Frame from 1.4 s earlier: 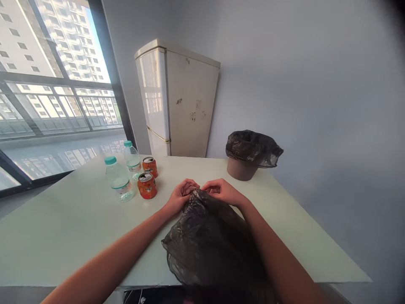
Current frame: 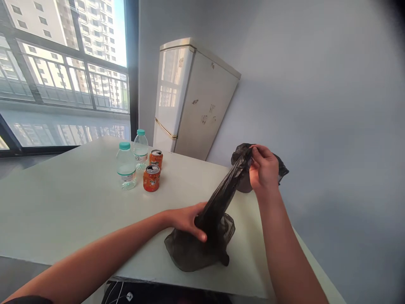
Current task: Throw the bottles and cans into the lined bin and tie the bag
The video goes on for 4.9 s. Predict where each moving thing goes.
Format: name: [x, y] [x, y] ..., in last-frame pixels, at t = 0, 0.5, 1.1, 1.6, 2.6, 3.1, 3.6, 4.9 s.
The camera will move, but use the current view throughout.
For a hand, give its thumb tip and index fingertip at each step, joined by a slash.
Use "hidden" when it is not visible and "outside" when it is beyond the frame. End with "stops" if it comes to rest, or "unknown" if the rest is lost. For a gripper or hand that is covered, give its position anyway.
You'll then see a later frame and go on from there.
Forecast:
loose black plastic bag: [210, 221] [196, 242] [234, 203] [183, 242] [211, 199] [212, 198] [206, 189] [205, 191]
left hand: [205, 240]/[218, 215] [210, 222]/[207, 230] [192, 234]/[200, 234] [211, 214]/[205, 215] [202, 191]/[207, 212] [209, 215]/[204, 220] [206, 203]/[199, 208] [201, 190]/[200, 204]
right hand: [245, 152]/[245, 152] [229, 176]/[228, 175] [283, 175]/[275, 178] [204, 191]/[205, 191] [223, 189]/[219, 185] [221, 180]/[220, 177] [207, 194]/[200, 187] [205, 188]/[202, 182]

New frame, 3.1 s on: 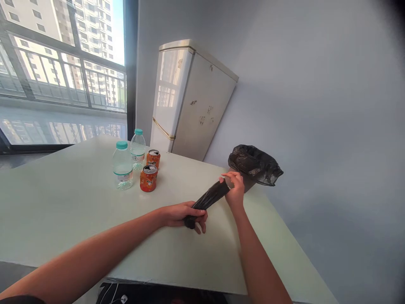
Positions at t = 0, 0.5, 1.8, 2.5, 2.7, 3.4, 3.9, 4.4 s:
loose black plastic bag: [209, 198] [203, 189] [202, 191] [195, 204] [196, 204] [197, 201] [201, 196] [252, 192]
left hand: [206, 215]/[201, 220] [203, 203]/[196, 209] [198, 190]/[197, 204] [201, 206]/[202, 209] [203, 201]/[199, 210] [204, 204]/[193, 208] [202, 197]/[197, 205] [201, 196]/[199, 205]
right hand: [218, 180]/[217, 177] [204, 194]/[197, 187] [202, 188]/[199, 182] [201, 192]/[195, 193] [196, 191]/[194, 196] [199, 192]/[195, 196] [205, 187]/[202, 186] [252, 192]/[247, 186]

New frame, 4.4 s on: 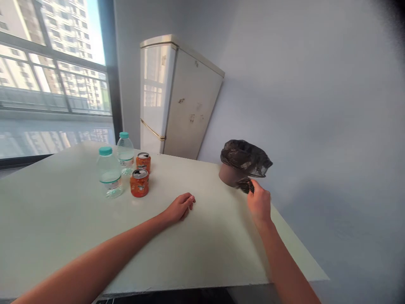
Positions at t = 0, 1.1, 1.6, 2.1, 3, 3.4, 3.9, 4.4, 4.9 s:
loose black plastic bag: [245, 185] [247, 204] [254, 206] stops
clear bottle with teal cap: [110, 173] [110, 173] [110, 173] [110, 173] [194, 193] [190, 201] [188, 201] [187, 196] [187, 197]
left hand: [195, 196]/[194, 204] [198, 204]/[190, 212] [191, 200]/[182, 207] [194, 208]/[180, 207] unknown
right hand: [244, 185]/[239, 180] [245, 212]/[248, 222] [176, 205]/[179, 214] [105, 184]/[119, 159] [189, 147]/[189, 143] [193, 171]/[191, 168] [197, 170]/[197, 171] [196, 175]/[199, 172] [197, 175]/[200, 175]

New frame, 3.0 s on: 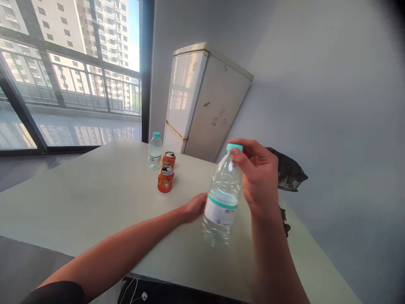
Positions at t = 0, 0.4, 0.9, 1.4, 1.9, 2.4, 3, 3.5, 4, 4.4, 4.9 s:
clear bottle with teal cap: [223, 196] [211, 203] [208, 202] [206, 197] [205, 198] [205, 199] [206, 202] [205, 204] [208, 213] [210, 212] [290, 141]
small brown bin: [259, 182] [259, 182] [259, 182] [259, 182] [259, 182] [259, 182] [255, 181] [237, 190] [242, 197] stops
black bin liner: [288, 171] [288, 171] [288, 171] [288, 171] [288, 171] [288, 171] [281, 167] [257, 171] [274, 174] stops
right hand: [228, 151]/[226, 147] [222, 174]/[220, 171] [225, 174]/[224, 175] [223, 178]/[226, 176] [225, 178]/[228, 178] [238, 168]/[239, 163] [270, 168]/[272, 160] [255, 172]/[248, 167] [240, 193]/[238, 195] [253, 199]/[255, 200] [344, 148]/[339, 140]

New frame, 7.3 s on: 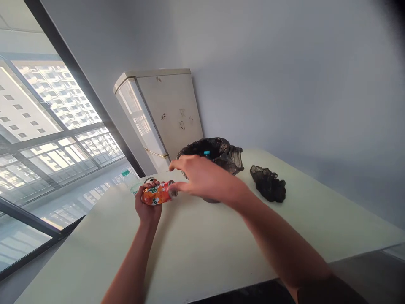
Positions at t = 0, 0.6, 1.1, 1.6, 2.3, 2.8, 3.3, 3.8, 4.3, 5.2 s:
orange soda can: [159, 193] [159, 175] [212, 150] hidden hidden hidden hidden hidden hidden hidden
orange soda can: [151, 182] [151, 182] [151, 182] [151, 182] [151, 182] [151, 182] [151, 182] [152, 181] [169, 146] [202, 155]
clear bottle with teal cap: [131, 182] [131, 182] [131, 182] [131, 182] [114, 174] [167, 175] [208, 146] [201, 163] stops
black bin liner: [214, 155] [214, 155] [214, 155] [214, 155] [214, 155] [214, 155] [214, 155] [214, 155] [214, 155] [190, 157]
left hand: [143, 187]/[151, 190] [145, 186]/[153, 183] [150, 185]/[154, 187] [119, 179]/[123, 181] [127, 169]/[113, 169] [158, 172]/[151, 164] [149, 167]/[141, 158] [153, 179]/[150, 173] [151, 152]/[143, 134] [156, 155]/[158, 159]
right hand: [173, 188]/[173, 177] [168, 188]/[166, 170] [213, 136]/[213, 126] [222, 130]/[222, 128] [201, 143]/[199, 142] [163, 172]/[160, 162] [211, 131]/[211, 129] [204, 144]/[204, 147] [188, 156]/[184, 139] [226, 143]/[233, 150]

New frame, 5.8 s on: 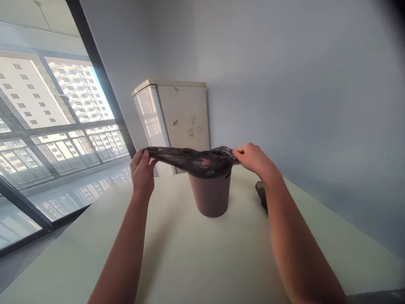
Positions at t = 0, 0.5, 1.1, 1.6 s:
orange soda can: [206, 162] [198, 165] [201, 181] [204, 185]
clear bottle with teal cap: [211, 173] [206, 175] [224, 182] [224, 186]
small brown bin: [211, 193] [210, 206] [208, 217] [207, 217]
black bin liner: [199, 161] [196, 163] [197, 173] [197, 173]
left hand: [149, 150]/[152, 156] [124, 146]/[129, 152] [117, 147]/[126, 147] [127, 150]/[106, 143]
right hand: [236, 154]/[245, 158] [239, 132]/[252, 148] [236, 127]/[235, 146] [227, 148]/[225, 151]

